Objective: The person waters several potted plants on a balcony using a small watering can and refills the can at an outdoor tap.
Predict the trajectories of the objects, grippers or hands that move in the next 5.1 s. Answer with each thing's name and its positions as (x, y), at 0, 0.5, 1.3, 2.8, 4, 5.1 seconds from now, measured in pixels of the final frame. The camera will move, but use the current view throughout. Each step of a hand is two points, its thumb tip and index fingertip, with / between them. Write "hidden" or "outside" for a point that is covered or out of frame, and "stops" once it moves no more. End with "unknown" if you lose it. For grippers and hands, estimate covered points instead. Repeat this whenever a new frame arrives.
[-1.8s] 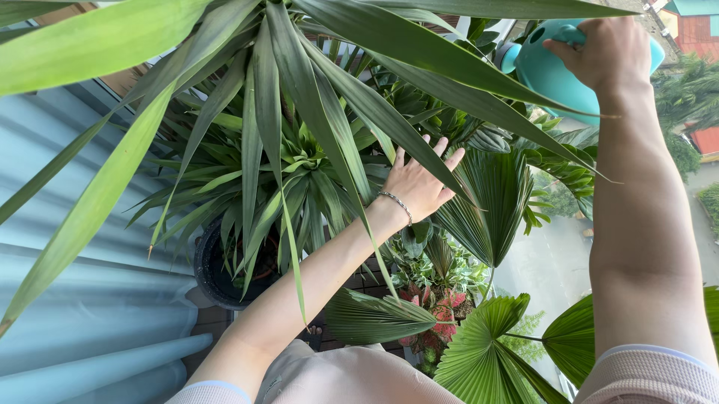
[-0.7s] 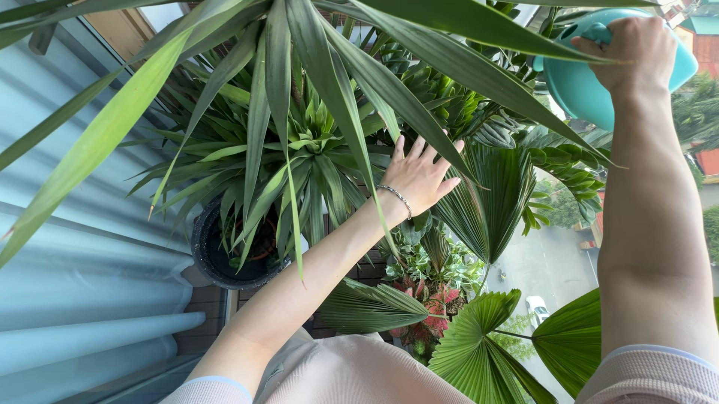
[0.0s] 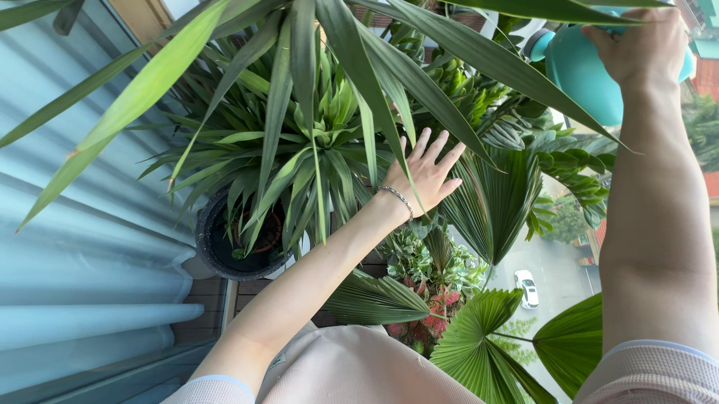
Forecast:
teal elephant-shaped watering can: (598, 65) (594, 63) (587, 42) (583, 56) (588, 72) (632, 144)
left hand: (459, 182)/(462, 140) (464, 183)/(467, 141) (471, 179)/(470, 141) (472, 179)/(473, 138) (474, 187)/(476, 144) (476, 273)/(483, 226)
right hand: (586, 31)/(616, 37) (591, 30)/(613, 46) (563, 28)/(583, 12) (579, 26)/(599, 15) (556, 59)/(583, 24) (681, 107)/(691, 129)

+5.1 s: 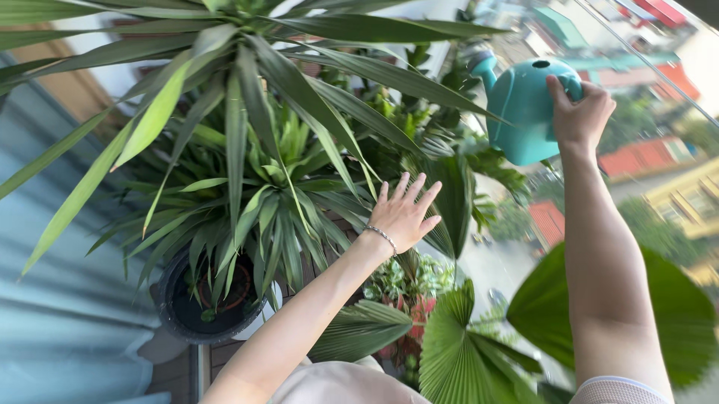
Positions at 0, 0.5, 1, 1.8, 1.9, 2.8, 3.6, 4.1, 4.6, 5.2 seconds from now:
teal elephant-shaped watering can: (530, 112) (582, 218) outside outside outside outside (584, 360) outside outside hidden
left hand: (438, 220)/(438, 183) (425, 281)/(432, 241) (403, 366)/(423, 326) (395, 392)/(419, 354) (396, 396)/(420, 355) (395, 384)/(407, 339) (368, 369)/(372, 321) (366, 385)/(379, 335) outside outside
right hand: (551, 80)/(563, 95) (636, 208)/(636, 228) outside outside outside outside (682, 401)/(653, 390) outside outside unknown

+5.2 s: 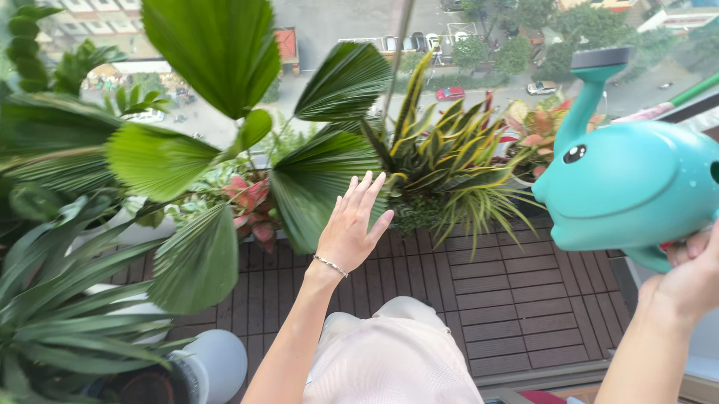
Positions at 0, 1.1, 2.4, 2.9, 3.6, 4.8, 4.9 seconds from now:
teal elephant-shaped watering can: (629, 186) (593, 240) (593, 94) (596, 94) (600, 76) (670, 82) (647, 87)
left hand: (393, 214)/(380, 174) (466, 225)/(447, 196) (464, 186)/(449, 152) (460, 183)/(446, 150) (478, 177)/(463, 144) (555, 163)/(541, 130) (550, 165)/(535, 133)
right hand: outside/(697, 261) (634, 242)/(627, 260) (576, 73)/(598, 58) (581, 69)/(605, 54) (594, 52)/(615, 49) (681, 58)/(692, 59) (658, 63)/(666, 63)

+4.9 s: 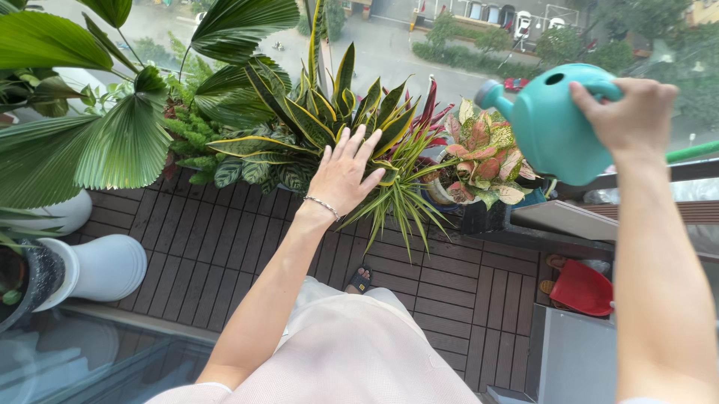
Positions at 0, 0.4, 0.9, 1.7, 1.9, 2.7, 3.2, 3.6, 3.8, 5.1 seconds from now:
teal elephant-shaped watering can: (565, 122) (509, 102) (515, 89) (519, 86) (513, 86) (522, 90) (564, 115) (613, 167) stops
right hand: (583, 93)/(600, 98) (513, 75)/(532, 83) (521, 63)/(536, 70) (528, 62)/(542, 70) (520, 61)/(534, 70) (531, 65)/(547, 75) (587, 95)/(598, 108) (618, 139)/(637, 155) (619, 141)/(640, 158) (591, 147)/(621, 168)

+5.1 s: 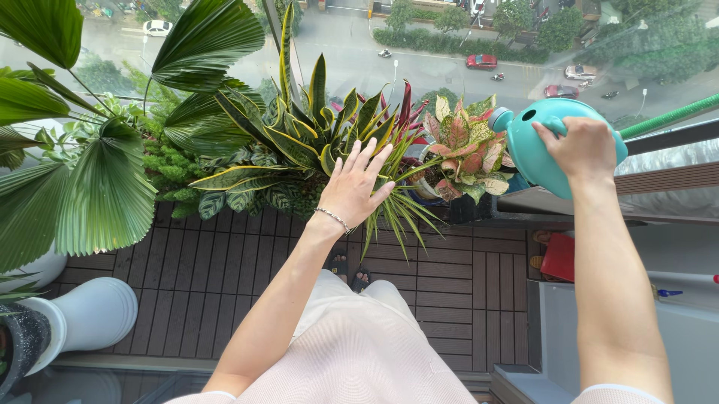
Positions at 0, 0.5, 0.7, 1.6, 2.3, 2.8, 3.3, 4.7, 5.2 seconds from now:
teal elephant-shaped watering can: (557, 146) (541, 139) (537, 140) (546, 139) (581, 142) (589, 139) (597, 136) (600, 110) (601, 111)
left hand: (393, 185)/(388, 144) (422, 191)/(415, 151) (429, 193)/(420, 154) (442, 191)/(433, 151) (454, 185)/(448, 145) (460, 184)/(455, 144) (464, 186)/(457, 145) (472, 194)/(459, 156) (475, 192)/(463, 156)
right hand: (534, 127)/(564, 142) (520, 125)/(549, 135) (514, 127)/(541, 133) (525, 130)/(555, 137) (556, 131)/(586, 140) (558, 134)/(586, 139) (558, 137)/(588, 142) (559, 119)/(589, 122) (559, 122)/(589, 124)

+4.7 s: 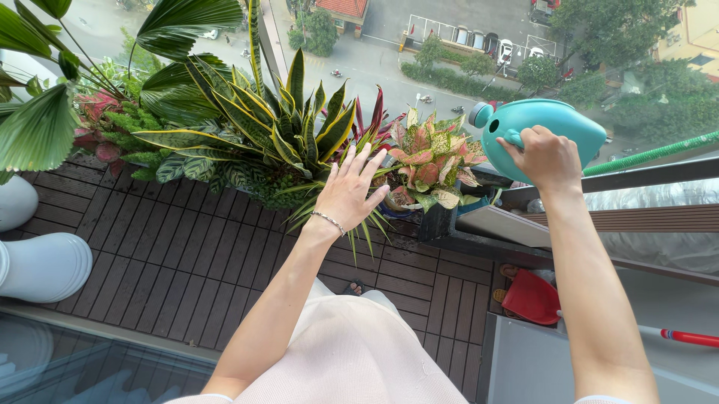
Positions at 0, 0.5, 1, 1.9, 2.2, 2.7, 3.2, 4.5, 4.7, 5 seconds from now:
teal elephant-shaped watering can: (539, 140) (542, 143) (549, 150) (520, 168) (517, 169) (515, 180) (483, 212) (587, 361) (581, 355) (585, 330)
left hand: (386, 190)/(382, 150) (391, 190)/(387, 151) (399, 183)/(399, 143) (397, 180)/(400, 140) (395, 179)/(399, 141) (390, 181)/(395, 146) (392, 187)/(399, 144) (578, 316)/(609, 283) (582, 320)/(615, 292) (594, 305)/(627, 282)
right hand: (500, 141)/(529, 151) (501, 145)/(530, 154) (505, 152)/(533, 161) (489, 169)/(516, 181) (485, 170)/(513, 184) (494, 172)/(519, 193) (530, 228)/(510, 247) (601, 396)/(564, 393) (593, 386)/(558, 381) (593, 356)/(559, 348)

